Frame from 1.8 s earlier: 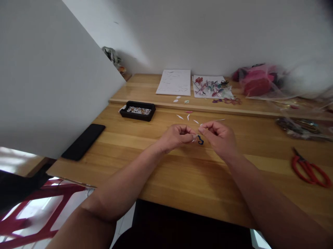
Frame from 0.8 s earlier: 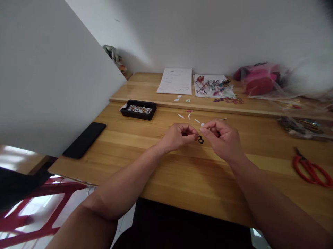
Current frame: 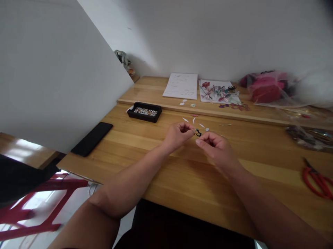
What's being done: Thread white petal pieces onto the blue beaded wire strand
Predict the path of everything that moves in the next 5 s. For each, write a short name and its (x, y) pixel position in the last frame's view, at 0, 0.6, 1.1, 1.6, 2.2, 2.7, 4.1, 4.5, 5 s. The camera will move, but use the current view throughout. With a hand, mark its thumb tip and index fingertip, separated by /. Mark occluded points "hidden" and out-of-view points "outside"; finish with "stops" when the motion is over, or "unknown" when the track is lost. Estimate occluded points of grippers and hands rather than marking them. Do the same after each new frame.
blue beaded wire strand: (198, 133) (206, 140) (198, 134) (207, 141) (199, 135) (207, 141) (207, 143) (203, 133) (199, 129)
left hand: (197, 131)/(194, 131) (204, 138)/(200, 139) (198, 132)/(194, 132) (205, 139)/(200, 139) (200, 134)/(195, 134) (205, 139)/(201, 138) (205, 142)/(201, 140) (200, 131)/(196, 132) (197, 128)/(192, 129)
right hand: (195, 140)/(200, 144) (200, 135)/(205, 138) (197, 139)/(201, 144) (202, 134)/(207, 137) (200, 136)/(203, 140) (205, 132)/(206, 135) (203, 132)/(206, 135) (199, 137)/(204, 139) (200, 136)/(203, 139)

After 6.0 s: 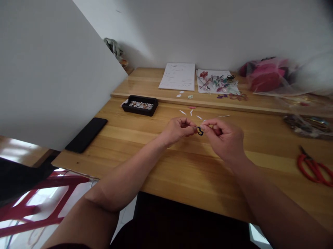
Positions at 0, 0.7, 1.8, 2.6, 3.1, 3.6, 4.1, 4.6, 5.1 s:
blue beaded wire strand: (200, 131) (203, 134) (199, 120) (195, 117) (195, 118) (197, 119) (196, 118) (195, 119) (198, 129)
left hand: (199, 129)/(195, 129) (202, 131)/(197, 131) (195, 118)/(190, 120) (193, 114)/(188, 118) (192, 115)/(188, 118) (196, 116)/(190, 119) (195, 116)/(190, 118) (192, 117)/(190, 118) (198, 127)/(195, 127)
right hand: (203, 126)/(202, 128) (203, 124)/(204, 125) (193, 133)/(198, 137) unknown

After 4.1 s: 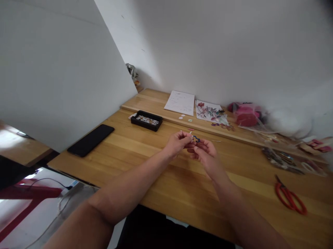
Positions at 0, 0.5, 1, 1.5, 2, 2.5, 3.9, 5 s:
blue beaded wire strand: (196, 139) (195, 140) (197, 149) (201, 150) (199, 144) (196, 143) (197, 143) (199, 142)
left hand: (196, 137)/(191, 139) (193, 138)/(191, 139) (197, 147)/(194, 146) (201, 150)/(197, 148) (199, 142)/(194, 142) stops
right hand: (193, 146)/(198, 141) (195, 152)/(194, 154) (203, 143)/(200, 142) (198, 142)/(197, 144) (196, 147)/(199, 149) (199, 148)/(199, 150) (193, 153)/(194, 157) (191, 152)/(194, 156)

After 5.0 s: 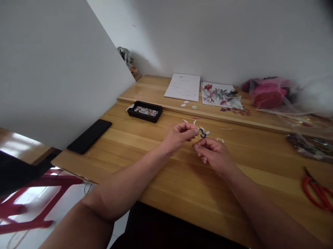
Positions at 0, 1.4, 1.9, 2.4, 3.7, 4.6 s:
blue beaded wire strand: (202, 133) (204, 139) (200, 142) (205, 142) (206, 146) (203, 143)
left hand: (200, 131)/(197, 131) (203, 136)/(199, 136) (200, 139)/(198, 139) (204, 139)/(201, 139) (205, 144)/(201, 143) (203, 140)/(198, 140)
right hand: (194, 145)/(197, 149) (198, 141)/(203, 144) (205, 139)/(205, 142) (201, 138)/(204, 141) (203, 137)/(204, 140) (210, 137)/(208, 138)

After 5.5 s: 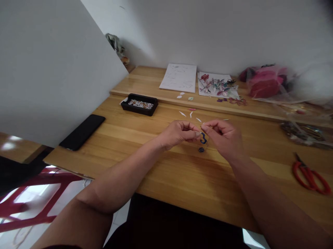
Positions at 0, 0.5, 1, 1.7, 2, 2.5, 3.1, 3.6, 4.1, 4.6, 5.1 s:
blue beaded wire strand: (203, 138) (198, 125) (199, 132) (202, 137) (203, 137) (203, 138) (202, 137) (203, 138) (204, 138) (202, 129) (198, 135)
left hand: (203, 135)/(198, 134) (196, 122)/(192, 123) (200, 129)/(194, 129) (203, 134)/(198, 134) (203, 135)/(198, 134) (203, 136)/(198, 135) (203, 135)/(198, 134) (203, 135)/(199, 135) (202, 133)/(199, 133) (199, 125)/(196, 127) (197, 132)/(195, 132)
right hand: (202, 127)/(202, 129) (193, 135)/(197, 139) (207, 126)/(206, 127) (204, 126)/(203, 128) (202, 127)/(201, 128) (203, 126)/(202, 127) (206, 127)/(204, 126) (203, 126)/(202, 128) (202, 126)/(202, 128) (196, 134)/(201, 135) (202, 130)/(202, 133)

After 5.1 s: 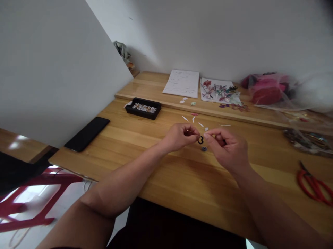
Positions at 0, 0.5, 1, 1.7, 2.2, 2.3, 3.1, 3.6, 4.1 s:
blue beaded wire strand: (200, 140) (204, 136) (199, 140) (200, 130) (202, 142) (204, 144) (197, 129) (205, 146) (203, 137)
left hand: (200, 137)/(198, 137) (203, 133)/(198, 133) (199, 137)/(197, 137) (199, 127)/(195, 128) (203, 139)/(198, 138) (204, 142)/(200, 140) (198, 128)/(193, 128) (205, 144)/(201, 142) (203, 133)/(198, 133)
right hand: (205, 136)/(204, 138) (197, 137)/(200, 140) (204, 138)/(204, 141) (196, 140)/(201, 144) (208, 132)/(208, 135) (207, 132)/(207, 135) (195, 141)/(199, 146) (205, 133)/(207, 136) (195, 140)/(200, 143)

